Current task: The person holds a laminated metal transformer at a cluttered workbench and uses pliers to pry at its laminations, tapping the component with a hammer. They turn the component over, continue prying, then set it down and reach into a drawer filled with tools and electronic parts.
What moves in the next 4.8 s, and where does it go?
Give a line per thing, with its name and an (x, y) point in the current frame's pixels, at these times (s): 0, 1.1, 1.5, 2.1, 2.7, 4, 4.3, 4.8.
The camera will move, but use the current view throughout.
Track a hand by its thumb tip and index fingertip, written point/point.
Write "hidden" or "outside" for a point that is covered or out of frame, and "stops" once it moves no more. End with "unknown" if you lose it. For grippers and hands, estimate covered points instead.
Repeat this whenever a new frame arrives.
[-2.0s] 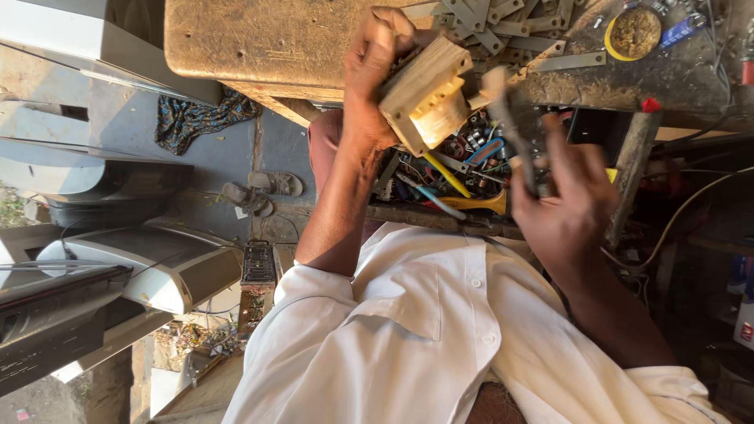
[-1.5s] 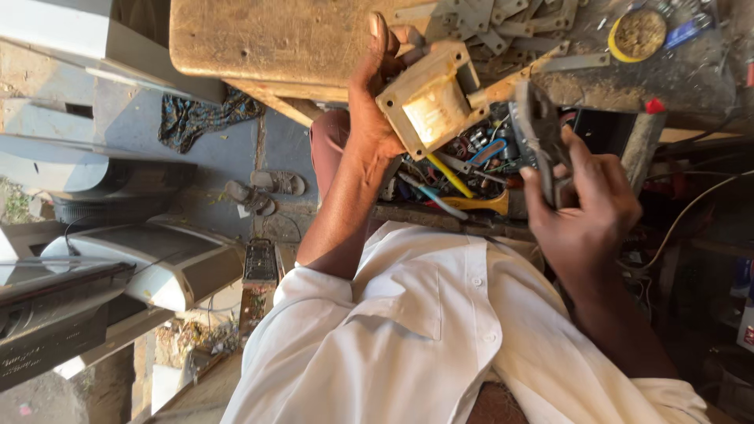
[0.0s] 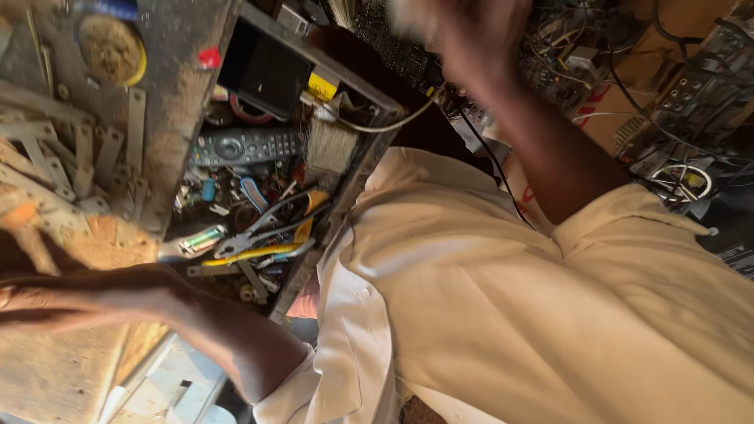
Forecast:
bunch of flat metal lamination strips: hidden hidden hidden hidden hidden (27, 95) (23, 78) outside

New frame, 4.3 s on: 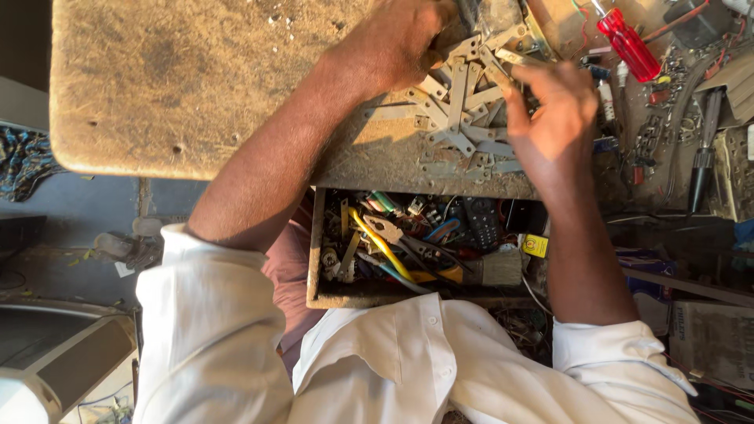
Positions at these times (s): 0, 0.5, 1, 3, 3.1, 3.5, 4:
bunch of flat metal lamination strips: (497, 68) (512, 38) (528, 6) (468, 83) (488, 53) (477, 26) (444, 23)
small stack of metal lamination strips: hidden hidden hidden hidden (445, 10) (423, 19) outside
left hand: (442, 62)/(444, 32) (443, 49)/(442, 29) (443, 77)/(447, 26) unknown

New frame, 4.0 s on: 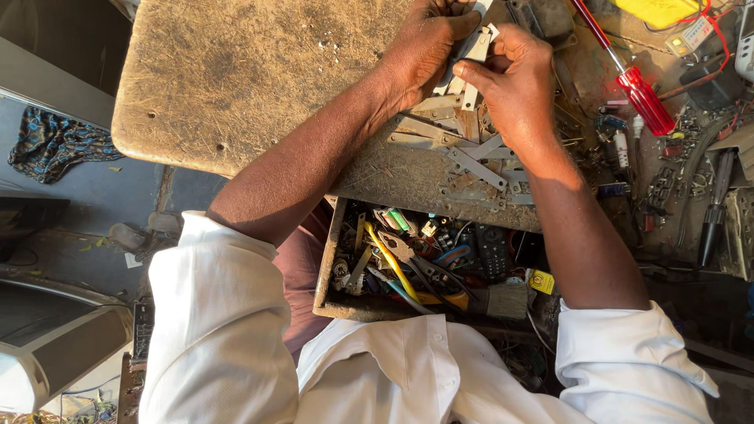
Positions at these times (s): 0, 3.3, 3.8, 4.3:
left hand: (476, 21)/(472, 23) (497, 105)/(498, 73) (388, 267)/(322, 218) (389, 255)/(318, 210)
right hand: (459, 65)/(472, 53) (617, 299)/(627, 297) (579, 311)/(575, 309) (512, 272)/(525, 266)

